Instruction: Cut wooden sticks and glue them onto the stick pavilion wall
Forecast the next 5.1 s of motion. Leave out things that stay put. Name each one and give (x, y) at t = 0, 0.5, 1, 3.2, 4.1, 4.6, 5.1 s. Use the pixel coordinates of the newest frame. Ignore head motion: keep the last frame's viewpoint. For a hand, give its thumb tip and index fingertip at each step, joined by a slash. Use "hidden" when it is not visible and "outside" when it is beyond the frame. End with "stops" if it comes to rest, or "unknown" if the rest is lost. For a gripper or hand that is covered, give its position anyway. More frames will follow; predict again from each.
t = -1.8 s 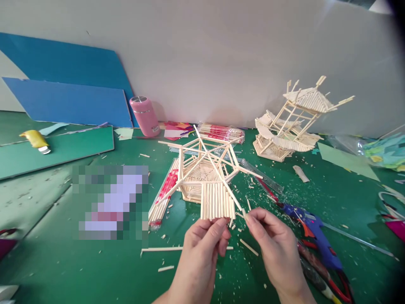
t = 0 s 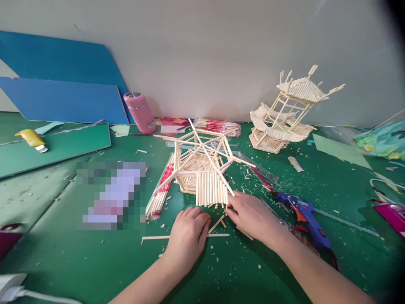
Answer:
left hand: (207, 220)/(211, 224) (208, 223)/(211, 230) (206, 237)/(211, 244) (233, 219)/(233, 212) (230, 198)/(227, 209) (229, 198)/(225, 210) (225, 197)/(225, 210)
right hand: (231, 206)/(230, 209) (221, 203)/(222, 199) (214, 207)/(215, 200) unknown

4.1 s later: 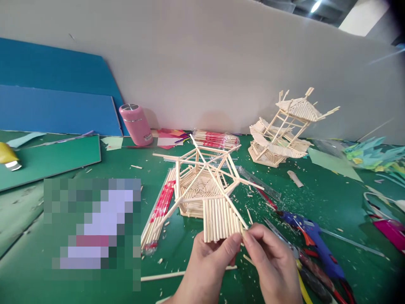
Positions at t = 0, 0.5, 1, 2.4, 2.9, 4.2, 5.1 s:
yellow and red handled scissors: (306, 263) (306, 263) (306, 263) (306, 263) (306, 263) (306, 263) (311, 271)
short wooden stick piece: (242, 230) (242, 229) (242, 233) (241, 232) (241, 230) (240, 296) (227, 250)
left hand: (245, 233)/(240, 244) (243, 233)/(239, 247) (239, 230)/(240, 248) (239, 230)/(237, 245) (236, 228)/(236, 243) (242, 295)/outside (227, 250)/(227, 271)
right hand: (244, 234)/(245, 254) (244, 238)/(244, 258) (245, 240)/(245, 256) (241, 238)/(245, 248) (242, 237)/(242, 252) (247, 290)/outside (317, 286)/(316, 260)

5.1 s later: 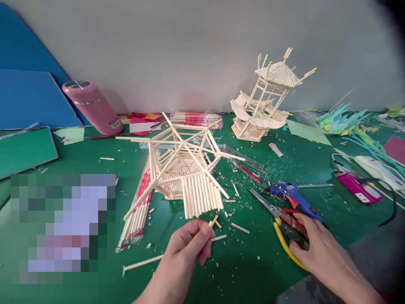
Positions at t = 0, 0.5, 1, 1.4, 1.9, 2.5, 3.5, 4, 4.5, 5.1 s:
yellow and red handled scissors: (288, 225) (286, 241) (261, 258) (257, 267) (258, 271) (258, 272) (255, 275) hidden hidden (248, 260)
short wooden stick piece: (211, 224) (218, 224) (216, 227) (219, 235) (216, 236) (217, 232) (217, 238) (217, 253) (214, 240) (213, 235)
left hand: (211, 224)/(212, 242) (219, 226)/(222, 243) (217, 229)/(221, 243) (220, 238)/(224, 250) (216, 230)/(226, 246) (222, 235)/(222, 253) (224, 243)/(228, 269) (219, 252)/(224, 272) (216, 240)/(224, 254) (218, 240)/(223, 263)
right hand: (292, 236)/(292, 216) (284, 252)/(283, 227) (271, 294)/(258, 238) outside/(249, 247) (269, 299)/(253, 257) (263, 297)/(250, 262) (251, 293)/(243, 265) unknown

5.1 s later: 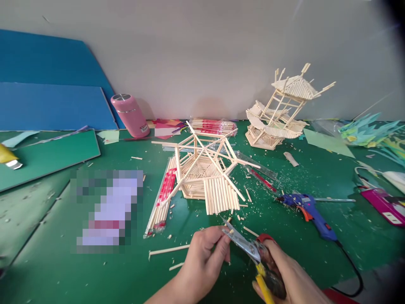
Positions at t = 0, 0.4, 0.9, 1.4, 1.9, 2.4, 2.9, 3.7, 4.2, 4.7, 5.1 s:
yellow and red handled scissors: (261, 259) (266, 268) (262, 263) (260, 261) (264, 263) (260, 259) (263, 263) (261, 260) (263, 262) (258, 260) (257, 255)
short wooden stick piece: (228, 231) (234, 245) (232, 239) (229, 231) (231, 241) (231, 235) (231, 236) (231, 239) (229, 232) (221, 226) (224, 225)
left hand: (234, 236)/(237, 258) (235, 244)/(240, 263) (235, 240)/(238, 258) (233, 234)/(236, 258) (234, 241)/(238, 260) (233, 237)/(239, 255) (233, 238)/(237, 255) (233, 241)/(241, 264) (233, 235)/(238, 255) (222, 235)/(228, 251) (223, 232)/(229, 245)
right hand: (264, 283)/(255, 246) (272, 295)/(261, 263) (262, 290)/(255, 247) (267, 287)/(253, 248) (267, 286)/(257, 254) (260, 283)/(251, 244) (266, 290)/(256, 245) (269, 290)/(257, 254) (271, 289)/(256, 256) (258, 287)/(251, 252) (258, 287)/(250, 247)

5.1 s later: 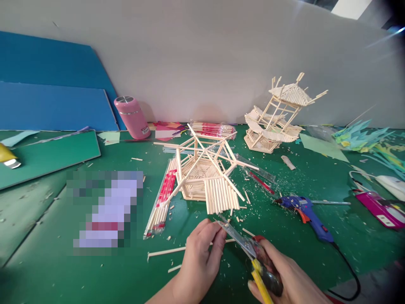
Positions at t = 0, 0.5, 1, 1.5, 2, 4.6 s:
yellow and red handled scissors: (256, 256) (257, 261) (259, 259) (260, 260) (261, 262) (263, 267)
short wooden stick piece: (223, 225) (222, 226) (226, 229) (227, 229) (226, 228) (228, 239)
left hand: (223, 232)/(228, 245) (221, 235)/(228, 251) (227, 232)/(231, 257) (228, 229)/(233, 254) (231, 230)/(233, 252) (230, 239)/(234, 256)
right hand: (257, 288)/(249, 248) (259, 288)/(248, 256) (261, 283)/(252, 255) (263, 287)/(252, 258) (267, 289)/(254, 259) (268, 297)/(255, 256)

